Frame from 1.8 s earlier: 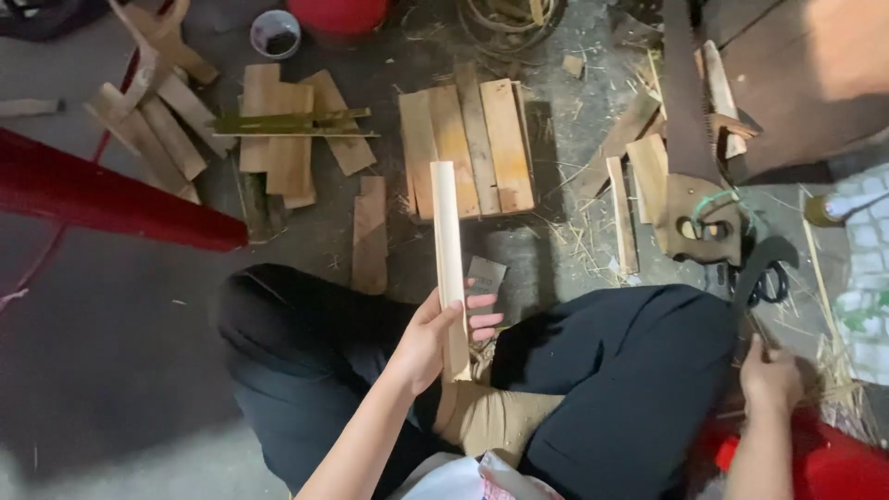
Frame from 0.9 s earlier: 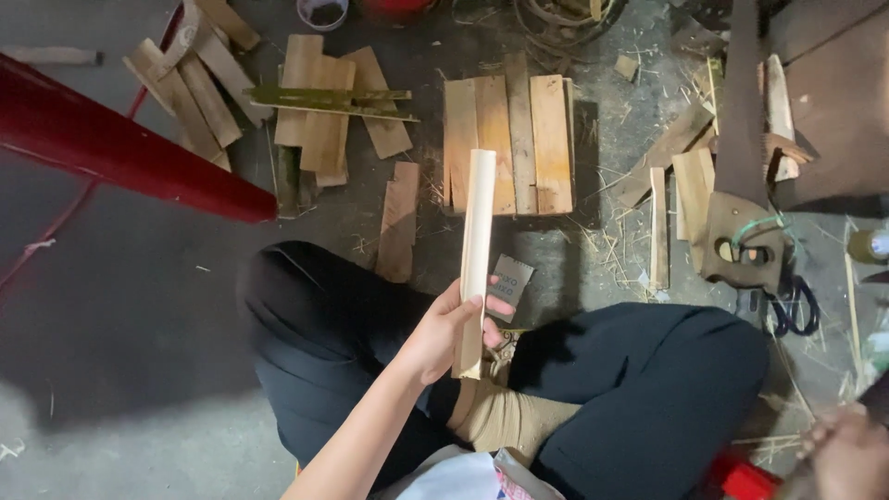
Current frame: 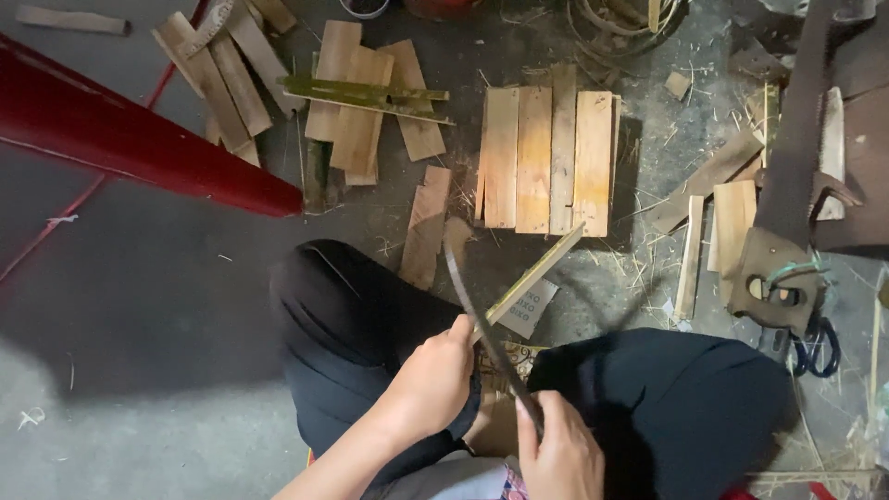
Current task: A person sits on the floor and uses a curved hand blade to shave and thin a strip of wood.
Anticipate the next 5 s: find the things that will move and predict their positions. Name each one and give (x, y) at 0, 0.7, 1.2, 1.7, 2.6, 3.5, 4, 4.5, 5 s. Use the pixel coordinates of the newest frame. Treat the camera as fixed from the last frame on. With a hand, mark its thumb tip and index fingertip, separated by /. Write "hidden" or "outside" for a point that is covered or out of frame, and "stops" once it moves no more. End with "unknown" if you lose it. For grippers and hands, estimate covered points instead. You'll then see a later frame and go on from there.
split bamboo strip: (507, 301) (516, 342) (521, 373) (514, 386) (508, 364) (496, 393) (461, 370) (495, 353) (474, 347)
curved blade with wooden handle: (514, 382) (506, 411) (494, 420) (487, 426) (484, 432) (561, 363) (722, 324) (502, 393) (468, 419)
left hand: (462, 353)/(468, 350) (490, 410)/(509, 378) (488, 445)/(513, 416) (481, 455)/(507, 440) (442, 439)/(451, 448) (457, 455)/(449, 458) (431, 432)/(445, 440) (463, 413)/(479, 424) (414, 419)/(431, 399)
right hand: (520, 404)/(533, 413) (509, 428)/(521, 418) (504, 441)/(521, 434) (496, 450)/(518, 451) (496, 463)/(522, 431) (566, 390)/(580, 381) (730, 309)/(692, 374) (511, 426)/(524, 405) (471, 441)/(494, 421)

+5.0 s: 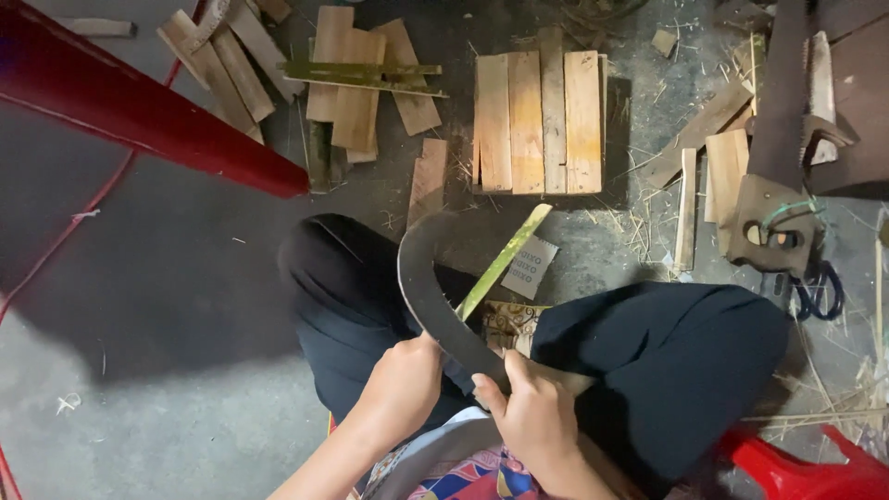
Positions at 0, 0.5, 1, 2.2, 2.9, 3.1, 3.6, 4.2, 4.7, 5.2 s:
split bamboo strip: (478, 293) (475, 311) (488, 280) (451, 310) (438, 282) (437, 278) (449, 279) (488, 265) (487, 270) (484, 291)
curved blade with wooden handle: (476, 361) (521, 310) (672, 331) (707, 274) (558, 266) (556, 269) (543, 264) stops
left hand: (425, 361)/(440, 344) (418, 380)/(432, 363) (461, 340)/(478, 348) (440, 359)/(451, 372) (436, 324)/(465, 328) (432, 321)/(464, 325) (425, 294)/(475, 322) (448, 313)/(495, 287) (440, 303)/(500, 329) (449, 315)/(504, 346)
right hand: (480, 378)/(502, 363) (520, 333)/(542, 352) (686, 300)/(641, 342) (716, 248)/(695, 310) (554, 253)/(570, 287) (553, 262)/(569, 295) (541, 267)/(555, 271) (464, 298)/(478, 305) (515, 278)/(523, 287) (641, 249)/(636, 244)

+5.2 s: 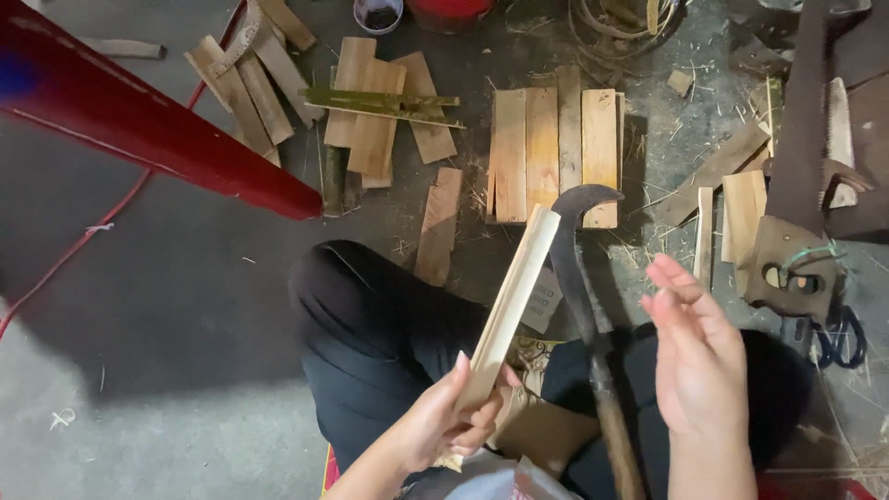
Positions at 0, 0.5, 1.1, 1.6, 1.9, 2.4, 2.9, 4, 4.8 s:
split bamboo strip: (500, 331) (517, 329) (497, 329) (516, 341) (516, 346) (518, 337) (518, 343) (553, 361) (544, 369)
left hand: (463, 355)/(520, 390) (477, 366)/(527, 392) (467, 354)/(518, 385) (472, 365)/(530, 404) (476, 371)/(529, 408) (479, 374)/(533, 403) (485, 376)/(535, 407) (509, 397)/(555, 428) (508, 396)/(557, 432)
right hand: (666, 296)/(659, 290) (528, 309)/(538, 322) (640, 291)/(621, 297) (549, 312)/(555, 289) (571, 293)/(569, 288) (532, 317)/(534, 321) (631, 285)/(645, 259) (623, 254)/(621, 260) (622, 261)/(627, 273)

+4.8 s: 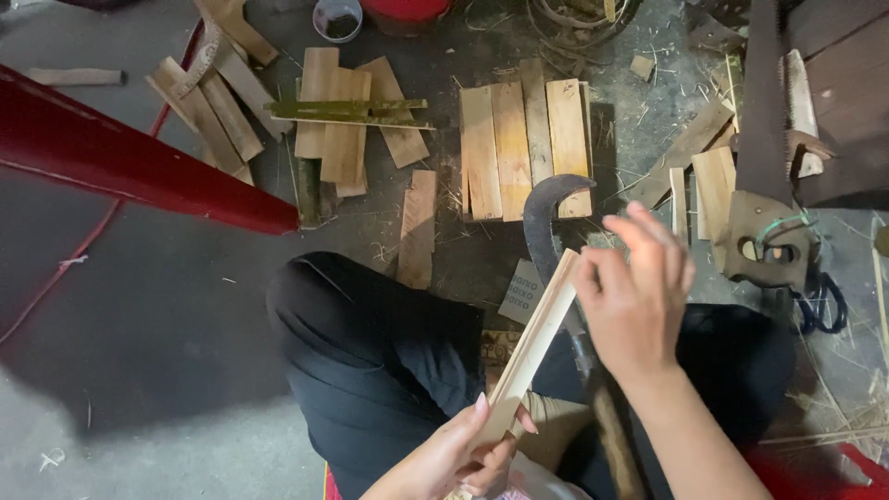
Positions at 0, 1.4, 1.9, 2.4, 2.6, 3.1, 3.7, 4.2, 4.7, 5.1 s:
split bamboo strip: (521, 365) (801, 262) (533, 347) (497, 301) (502, 292) (512, 294) (483, 287) (461, 308) (474, 351) (461, 352)
curved blade with wooden handle: (576, 333) (576, 333) (576, 333) (576, 333) (576, 333) (576, 333) (561, 311) (570, 320) (553, 407) (519, 415)
left hand: (488, 396)/(539, 427) (281, 352)/(267, 340) (470, 382)/(462, 301) (487, 369)/(460, 388) (495, 370)/(465, 381) (505, 379)/(465, 387) (488, 357)/(470, 371) (438, 341)/(466, 373) (465, 365)/(474, 390) (460, 364)/(461, 383)
right hand: (588, 251)/(593, 262) (800, 317)/(799, 309) (588, 351)/(507, 323) (567, 307)/(571, 295) (520, 325)/(522, 323) (536, 296)/(532, 333) (536, 276)/(581, 256) (545, 282)/(550, 292) (539, 375)/(507, 370) (526, 386)/(496, 376)

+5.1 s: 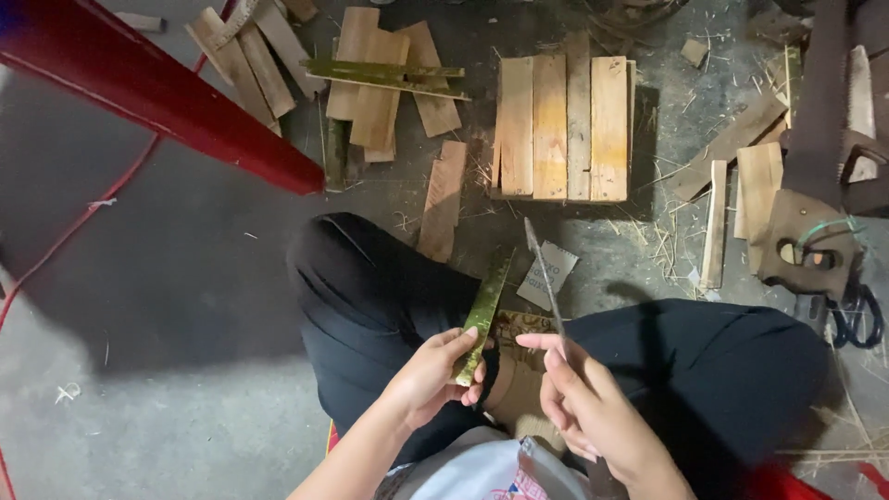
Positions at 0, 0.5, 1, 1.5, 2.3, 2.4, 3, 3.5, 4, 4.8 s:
split bamboo strip: (481, 318) (473, 338) (482, 334) (589, 242) (695, 291) (714, 289) (645, 278) (527, 242) (534, 302) (542, 332)
curved blade with wooden handle: (564, 344) (610, 382) (578, 400) (640, 359) (765, 383) (787, 381) (745, 388) (633, 351) (545, 372) (555, 421)
left hand: (479, 330)/(478, 349) (456, 314)/(501, 357) (373, 252)/(454, 392) (382, 186)/(391, 121) (450, 213)/(449, 186) (519, 279)/(515, 276) (584, 289)/(591, 298) (516, 295)/(518, 314) (515, 338)/(523, 358) (522, 388)/(534, 382)
right hand: (548, 354)/(515, 344) (568, 362)/(552, 337) (517, 377)/(516, 343) (586, 361)/(592, 361) (686, 363)/(693, 377) (702, 360)/(709, 377) (639, 374)/(648, 366) (603, 358)/(577, 346) (520, 411)/(531, 382) (507, 438)/(534, 414)

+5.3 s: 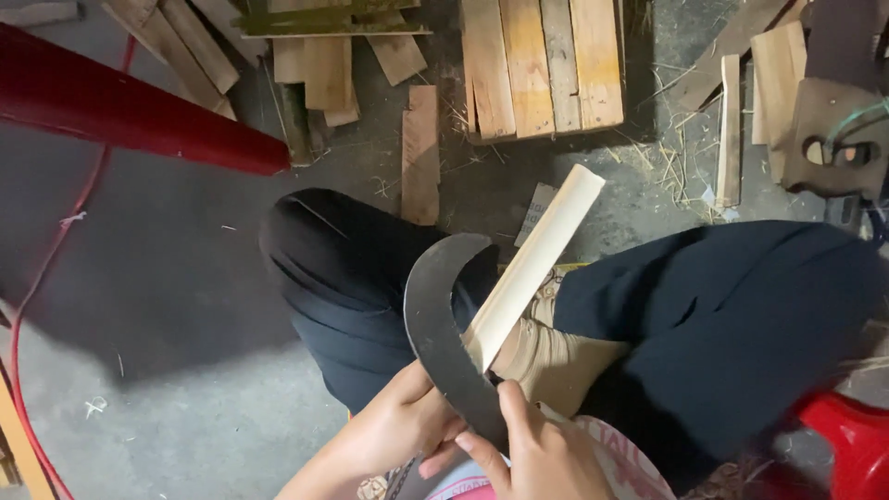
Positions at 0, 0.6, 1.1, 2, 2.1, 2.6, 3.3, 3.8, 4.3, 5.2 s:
split bamboo strip: (511, 299) (486, 314) (477, 274) (448, 250) (451, 241) (406, 184) (536, 216) (523, 246) (477, 100) (544, 118)
curved blade with wooden handle: (476, 403) (447, 412) (543, 325) (584, 286) (578, 275) (669, 232) (647, 200) (643, 238) (662, 254) (598, 202)
small slatted wooden platform: (542, 58) (542, 58) (542, 58) (542, 58) (542, 58) (542, 58) (543, 45) (533, 88) (542, 91) (542, 91)
left hand: (476, 374)/(467, 414) (386, 423)/(409, 403) (444, 331)/(426, 349) (422, 265)/(439, 242) (433, 247)/(438, 220) (346, 169)/(369, 177) (479, 117)/(489, 139) (453, 155)/(463, 181) (447, 9)/(439, 4) outside
right hand: (465, 438)/(501, 386) (450, 445)/(484, 403) (524, 349)/(529, 354) (565, 267)/(543, 281) (566, 262)/(544, 274) (664, 208)/(629, 211) (631, 170)/(616, 176) (627, 224)/(613, 210) (639, 243)/(620, 228) (586, 195)/(569, 184)

